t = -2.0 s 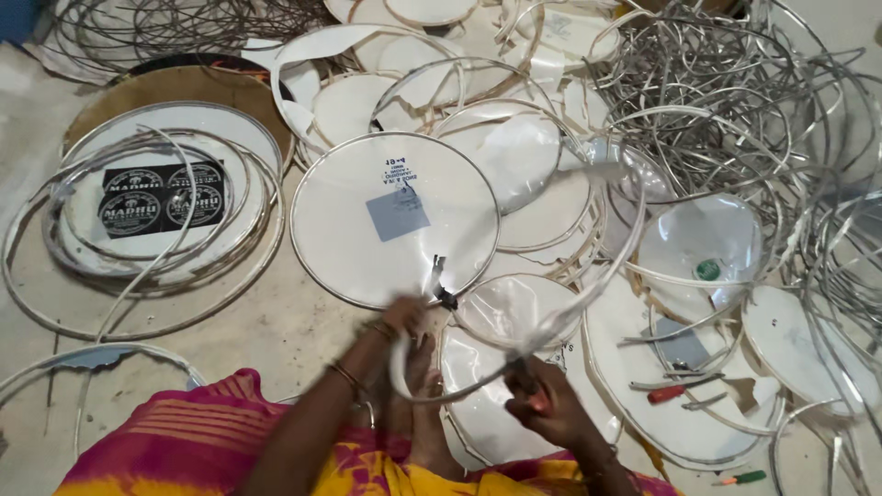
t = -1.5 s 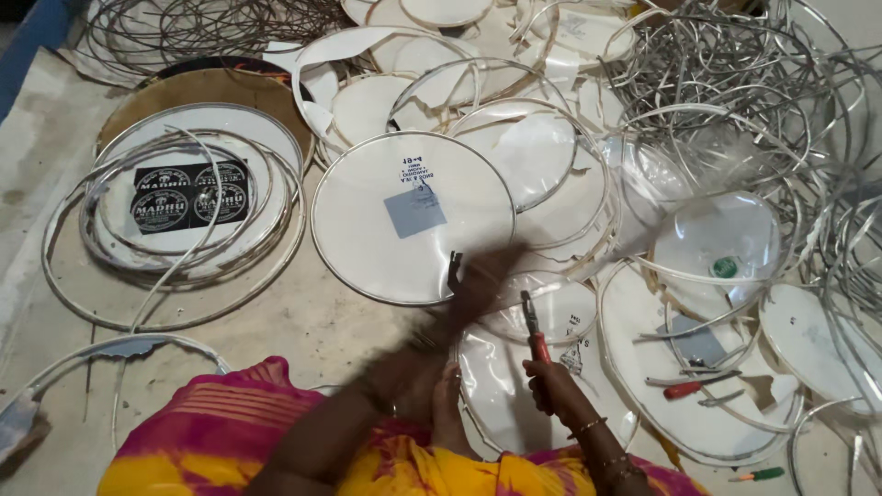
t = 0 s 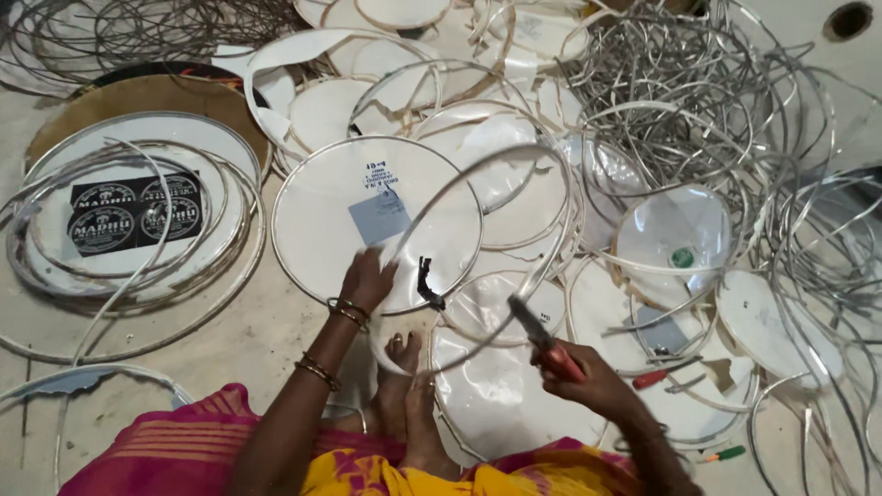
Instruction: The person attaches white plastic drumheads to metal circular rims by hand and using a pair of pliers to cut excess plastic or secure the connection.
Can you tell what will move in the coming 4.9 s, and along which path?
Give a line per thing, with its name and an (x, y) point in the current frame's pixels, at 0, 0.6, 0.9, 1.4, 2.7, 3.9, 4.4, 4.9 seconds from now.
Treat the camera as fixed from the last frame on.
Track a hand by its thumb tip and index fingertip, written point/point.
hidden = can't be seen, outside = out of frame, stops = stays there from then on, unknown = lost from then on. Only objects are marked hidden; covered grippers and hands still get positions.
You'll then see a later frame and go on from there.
red-handled pliers: (544, 342) (591, 367) (569, 330) (551, 289) (518, 288) (513, 311) (524, 359) (545, 376)
metal drumhead rim: (475, 259) (490, 255) (419, 276) (417, 296) (404, 309) (408, 307) (425, 301) (421, 305)
left hand: (395, 259)/(380, 241) (494, 320)/(500, 294) (461, 304)/(439, 288) (430, 282)/(411, 276) (410, 267)/(373, 266) (403, 265)/(375, 262) (402, 260)/(373, 263) (412, 264)/(379, 267)
right hand: (539, 385)/(528, 358) (623, 385)/(637, 354) (624, 340)/(618, 310) (616, 287)/(608, 265) (581, 338)/(550, 264) (542, 352)/(553, 311) (556, 398)/(526, 370) (585, 418)/(547, 402)

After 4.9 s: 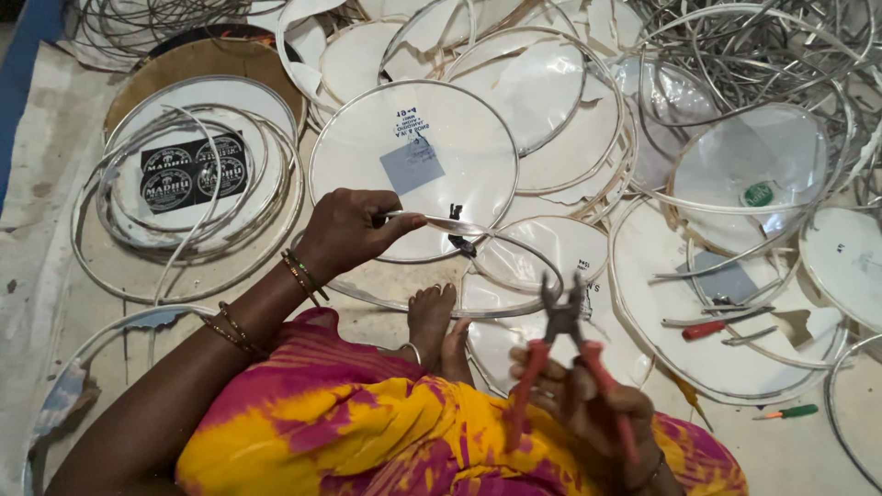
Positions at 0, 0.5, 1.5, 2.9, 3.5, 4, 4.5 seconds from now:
red-handled pliers: (565, 344) (577, 337) (573, 270) (575, 304) (558, 351) (556, 355) (586, 286)
metal drumhead rim: (434, 266) (427, 271) (428, 274) (428, 293) (433, 306) (437, 304) (423, 263)
left hand: (421, 223)/(390, 226) (424, 230)/(394, 232) (431, 233)/(399, 236) (430, 265)/(401, 256) (423, 288)/(379, 268) (407, 281)/(393, 259) (392, 210)/(377, 208)
right hand: (606, 392)/(566, 372) (576, 400)/(553, 376) (608, 325)/(583, 286) (593, 336)/(599, 295) (592, 393)/(571, 384) (578, 396)/(554, 391) (573, 336)/(559, 311)

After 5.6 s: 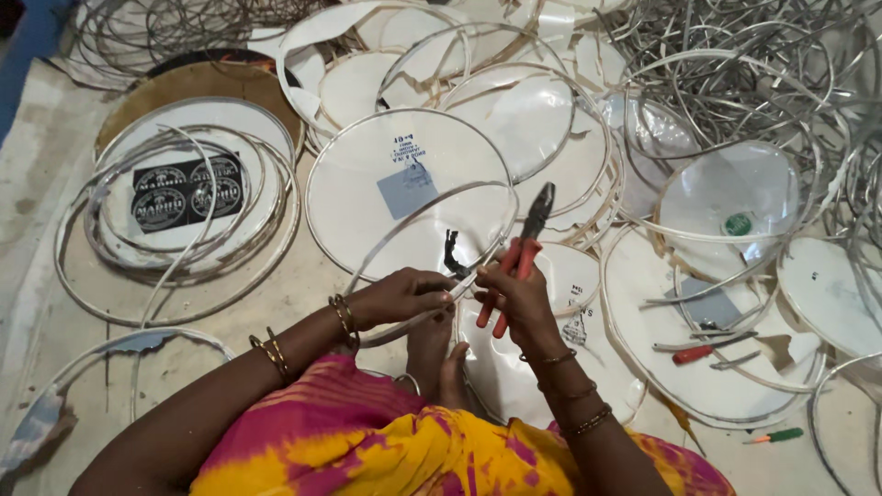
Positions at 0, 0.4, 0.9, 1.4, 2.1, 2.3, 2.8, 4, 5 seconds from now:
red-handled pliers: (524, 248) (513, 291) (527, 319) (524, 323) (558, 338) (570, 348) (562, 362) (566, 336) (550, 304)
metal drumhead rim: (430, 262) (389, 290) (381, 291) (362, 282) (551, 139) (581, 144) (514, 150) (512, 151) (426, 119)
left hand: (449, 303)/(459, 293) (407, 324)/(415, 312) (437, 336)/(421, 312) (252, 290)/(271, 293) (360, 104)/(358, 151) (377, 112)/(375, 161) (284, 104)/(323, 162) (253, 110)/(296, 183) (153, 106)/(208, 182)
right hand: (482, 271)/(494, 258) (486, 296)/(492, 292) (505, 322)/(509, 321) (505, 328)/(507, 329) (542, 364)/(545, 352) (556, 380)/(562, 359) (559, 397)/(545, 361) (550, 376)/(553, 341) (523, 335)/(526, 304)

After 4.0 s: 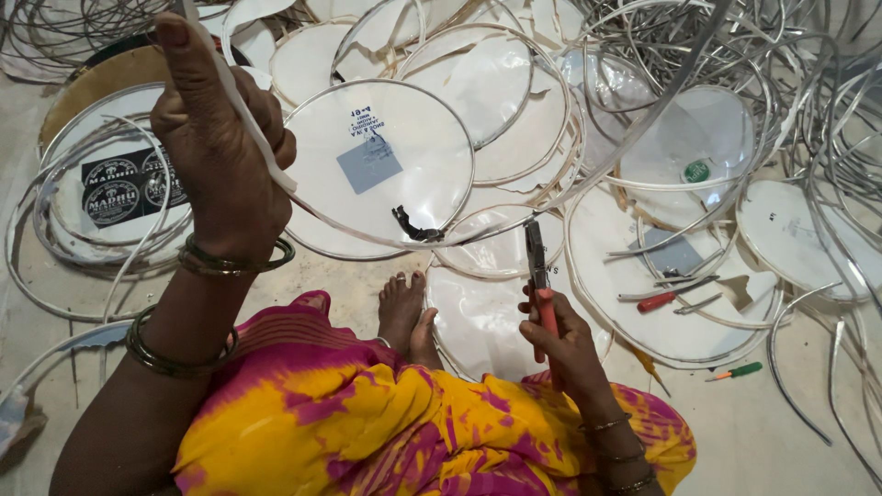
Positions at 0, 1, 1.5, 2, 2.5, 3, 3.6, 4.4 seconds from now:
red-handled pliers: (540, 287) (522, 258) (508, 257) (471, 249) (483, 248) (488, 249) (512, 280) (542, 339)
metal drumhead rim: (455, 90) (371, 69) (387, 93) (389, 77) (394, 76) (357, 111) (385, 260) (392, 111)
left hand: (172, 54)/(238, 139) (72, 65)/(150, 148) (193, 127)/(218, 159) (416, 242)/(407, 242) (424, 245)/(415, 247) (407, 171)/(420, 112) (408, 271)/(388, 261) (404, 235)/(411, 225)
right hand: (526, 326)/(528, 293) (498, 289)/(499, 260) (487, 304)/(475, 270) (450, 295)/(448, 260) (462, 290)/(461, 250) (499, 274)/(495, 236) (524, 311)/(527, 283) (569, 402)/(527, 353)

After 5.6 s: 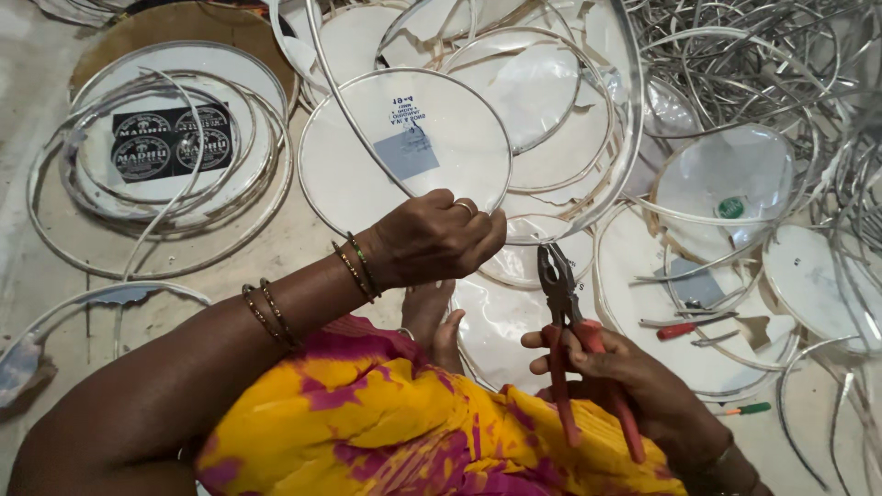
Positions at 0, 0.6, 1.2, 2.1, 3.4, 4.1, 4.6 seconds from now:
red-handled pliers: (569, 324) (580, 286) (590, 287) (572, 278) (553, 169) (568, 153) (554, 189)
metal drumhead rim: (471, 96) (449, 71) (479, 83) (415, 238) (419, 199) (421, 176) (427, 207)
left hand: (477, 231)/(488, 216) (483, 216)/(492, 194) (483, 223)/(476, 225) (477, 212)/(461, 202) (483, 134)/(466, 135) (468, 108)/(448, 96) (457, 158)/(449, 140)
right hand: (574, 349)/(545, 334) (574, 321)/(564, 300) (585, 317)/(580, 292) (560, 309)/(585, 282) (553, 200)/(551, 195) (566, 166)/(597, 148) (555, 199)/(581, 178)

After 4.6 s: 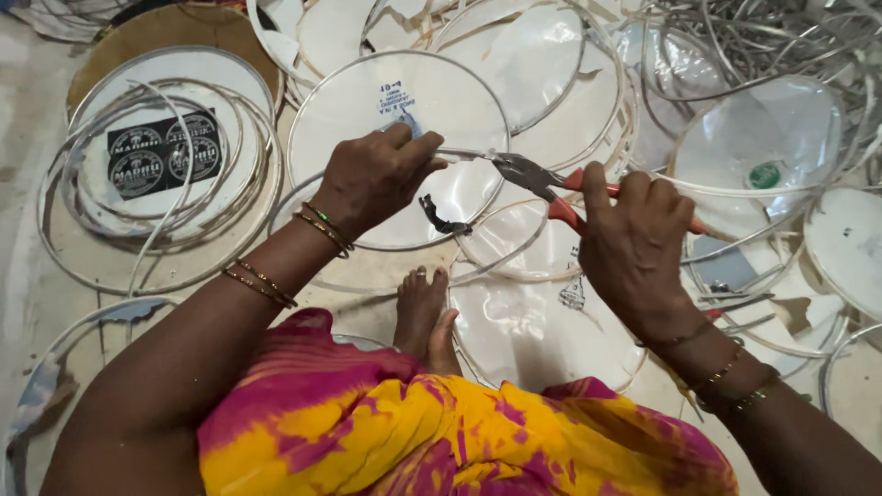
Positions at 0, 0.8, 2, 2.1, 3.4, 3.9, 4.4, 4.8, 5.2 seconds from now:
red-handled pliers: (555, 190) (582, 237) (561, 226) (557, 206) (562, 263) (566, 217) (572, 241) (574, 231) (575, 212)
metal drumhead rim: (413, 220) (428, 233) (419, 225) (422, 220) (422, 231) (415, 219) stops
left hand: (443, 164)/(433, 144) (448, 215)/(449, 187) (445, 191)/(423, 179) (447, 180)/(421, 172) (450, 223)/(419, 187) (471, 185)/(428, 168) (474, 207)/(440, 181) (476, 196)/(441, 173) (482, 184)/(436, 174)
right hand: (556, 203)/(586, 176) (629, 252)/(591, 211) (580, 265)/(568, 206) (584, 246)/(577, 182) (604, 304)/(569, 253) (578, 246)/(590, 206) (597, 278)/(577, 223) (601, 281)/(584, 243) (614, 261)/(579, 218)

